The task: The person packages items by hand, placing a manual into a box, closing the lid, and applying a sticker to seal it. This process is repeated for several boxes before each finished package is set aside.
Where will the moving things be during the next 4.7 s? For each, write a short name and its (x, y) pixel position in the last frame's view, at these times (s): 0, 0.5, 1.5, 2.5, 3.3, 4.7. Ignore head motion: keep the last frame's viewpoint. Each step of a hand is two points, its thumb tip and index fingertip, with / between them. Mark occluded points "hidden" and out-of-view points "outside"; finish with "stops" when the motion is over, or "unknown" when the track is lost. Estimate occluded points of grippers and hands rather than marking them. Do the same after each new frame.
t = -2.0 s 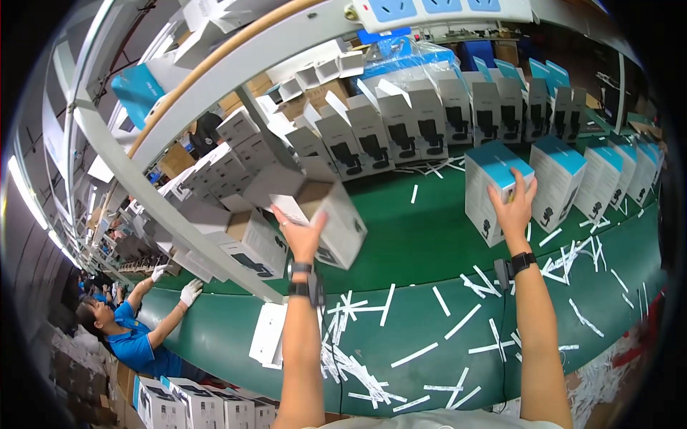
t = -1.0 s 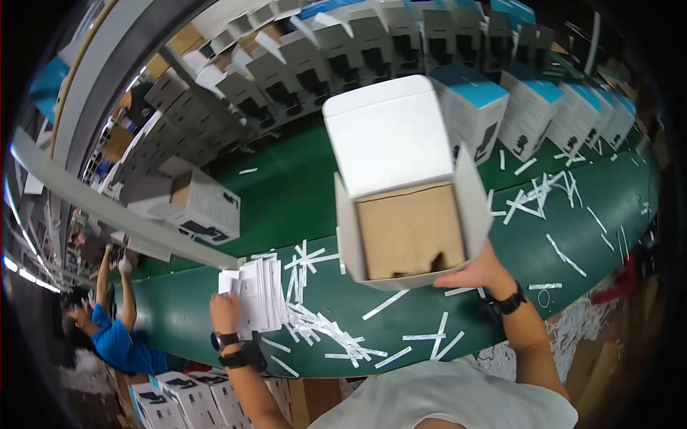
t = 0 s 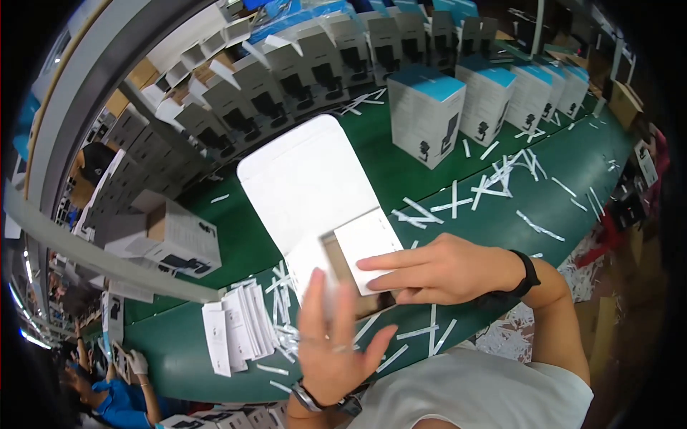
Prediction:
white product box with blue lid: (343, 252) (333, 242) (222, 308) (196, 338) (314, 299) (256, 337)
small yellow hand tool: hidden (419, 212) (306, 244) (338, 280) (463, 207) hidden
left hand: (389, 323)/(346, 282) (387, 306)/(372, 277) (390, 303)/(367, 278) (344, 319)/(335, 292) (322, 317)/(282, 300) (365, 320)/(332, 268)
right hand: (408, 294)/(381, 285) (402, 216)/(410, 206) (284, 259)/(266, 230) (322, 298)/(328, 281) (438, 241)/(422, 185) (412, 298)/(399, 239)

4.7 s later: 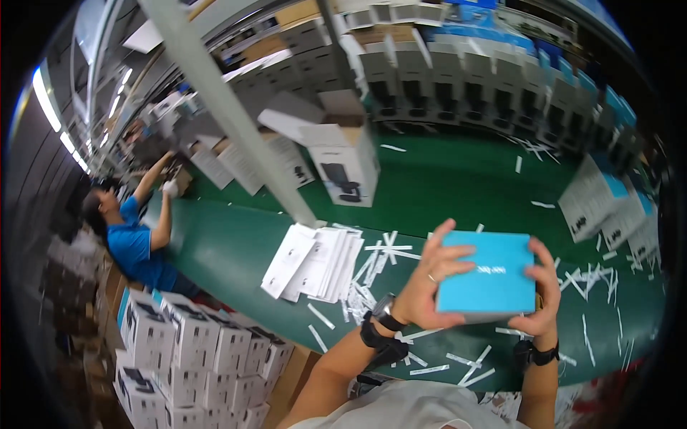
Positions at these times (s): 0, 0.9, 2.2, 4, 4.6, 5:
white product box with blue lid: (486, 275) (541, 178) (579, 184) stops
white product box with blue lid: (346, 161) (340, 156) (494, 241) (456, 245) (448, 249) (467, 228)
small yellow hand tool: hidden hidden hidden (522, 250) (472, 236) (509, 234)
left hand: (467, 321)/(474, 264) (375, 137)/(366, 134) (307, 260)/(294, 248) (475, 299)/(476, 261) (480, 307)/(478, 275) (464, 311)/(469, 282)
right hand: (505, 324)/(525, 273) (550, 172)/(575, 165) (502, 303)/(536, 247) (510, 250)/(514, 241) (457, 242)/(468, 235) (398, 248)/(415, 235)

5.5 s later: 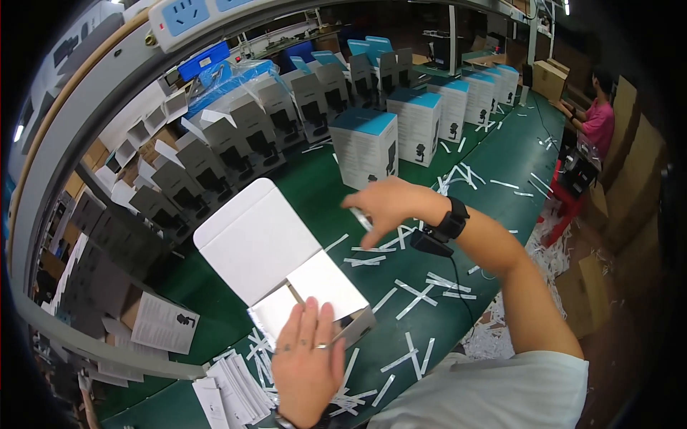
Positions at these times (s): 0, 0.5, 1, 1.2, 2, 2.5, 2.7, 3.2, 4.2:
white product box with blue lid: (306, 292) (296, 322) (287, 327) (288, 327) (303, 316) (301, 309) (300, 311) (301, 307) (302, 299)
small yellow hand tool: (361, 218) (324, 290) (311, 330) (320, 334) (362, 304) (386, 285) (384, 293) (379, 306) (377, 298)
white tape backing strip: hidden (311, 337) (299, 355) (303, 355) (238, 383) hidden hidden hidden hidden
left hand: (342, 342)/(329, 309) (340, 348)/(325, 327) (330, 356)/(314, 339) (332, 359)/(318, 341) (250, 374)/(234, 364) (316, 355)/(283, 326) (302, 355)/(284, 334) (327, 353)/(314, 350) (305, 353)/(298, 343)
right hand: (365, 246)/(350, 207) (316, 306)/(307, 301) (308, 347)/(306, 326) (317, 355)/(313, 335) (362, 306)/(331, 297) (357, 315)/(336, 279) (350, 319)/(339, 286) (350, 324)/(341, 297) (345, 319)/(347, 301)

